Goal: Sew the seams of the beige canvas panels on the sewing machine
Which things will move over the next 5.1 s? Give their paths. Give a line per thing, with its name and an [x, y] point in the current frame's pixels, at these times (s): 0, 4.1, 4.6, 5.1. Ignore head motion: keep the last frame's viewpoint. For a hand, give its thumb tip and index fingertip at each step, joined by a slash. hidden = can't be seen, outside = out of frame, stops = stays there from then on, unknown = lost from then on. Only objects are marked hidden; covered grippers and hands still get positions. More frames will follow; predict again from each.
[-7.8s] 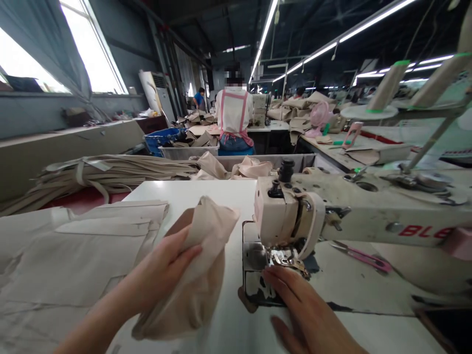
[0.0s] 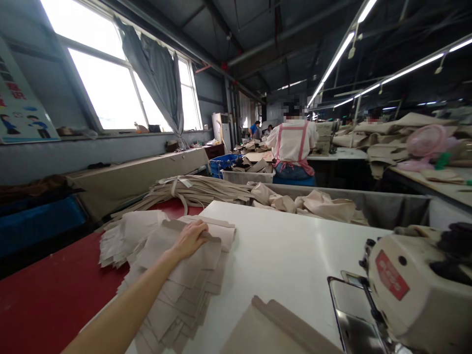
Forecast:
beige canvas panels with hemmed edge: [274, 332] [287, 334] outside outside
left hand: [221, 234]/[220, 223] outside/[383, 343] outside outside

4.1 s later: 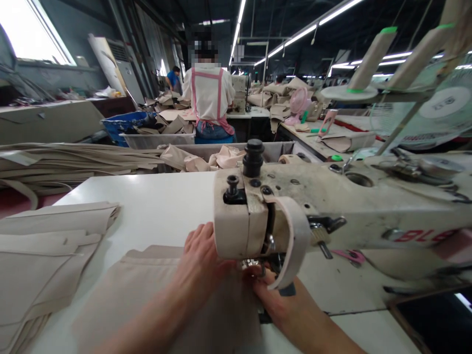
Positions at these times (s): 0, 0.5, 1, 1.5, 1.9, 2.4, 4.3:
beige canvas panels with hemmed edge: [159, 300] [167, 320] [162, 320] [165, 317] [167, 315] [164, 318] [190, 329]
left hand: [236, 280]/[233, 261] [244, 352]/[239, 325] [243, 327]/[246, 332] outside/[256, 348] outside/[256, 348] outside [241, 325]/[256, 324]
right hand: [253, 279]/[239, 284] [258, 323]/[253, 297] [248, 318]/[251, 288] [244, 345]/[251, 296] [251, 348]/[252, 298] [259, 350]/[245, 347] [244, 319]/[239, 309]

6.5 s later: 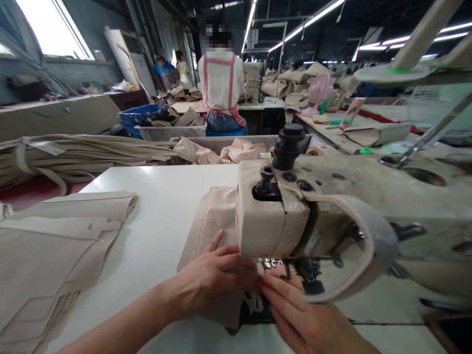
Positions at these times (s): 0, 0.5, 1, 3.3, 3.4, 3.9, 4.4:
beige canvas panels with hemmed edge: [214, 251] [206, 273] [196, 302] [189, 266] [191, 265] [190, 274] [190, 260]
right hand: [280, 300]/[254, 287] [290, 310]/[263, 288] [271, 321]/[259, 301] [272, 308]/[256, 283] [277, 311]/[259, 289] [281, 331]/[255, 300] [287, 323]/[256, 295]

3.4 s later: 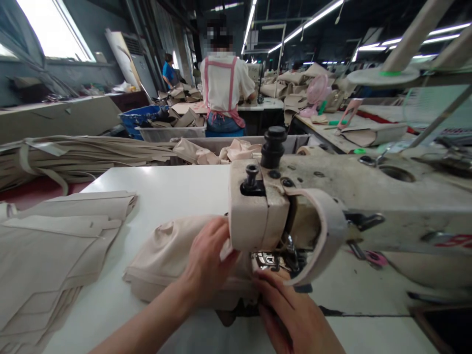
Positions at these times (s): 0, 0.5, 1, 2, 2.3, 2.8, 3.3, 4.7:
beige canvas panels with hemmed edge: [188, 261] [187, 269] [187, 256] [189, 251] [187, 252] [187, 250] [187, 250] hidden
left hand: [242, 253]/[243, 248] [254, 286]/[260, 289] unknown
right hand: [270, 304]/[253, 283] [273, 322]/[249, 293] [279, 314]/[250, 288] [280, 307]/[253, 275] [285, 305]/[255, 267] [288, 298]/[261, 270] [286, 294]/[260, 268] [287, 289]/[265, 279]

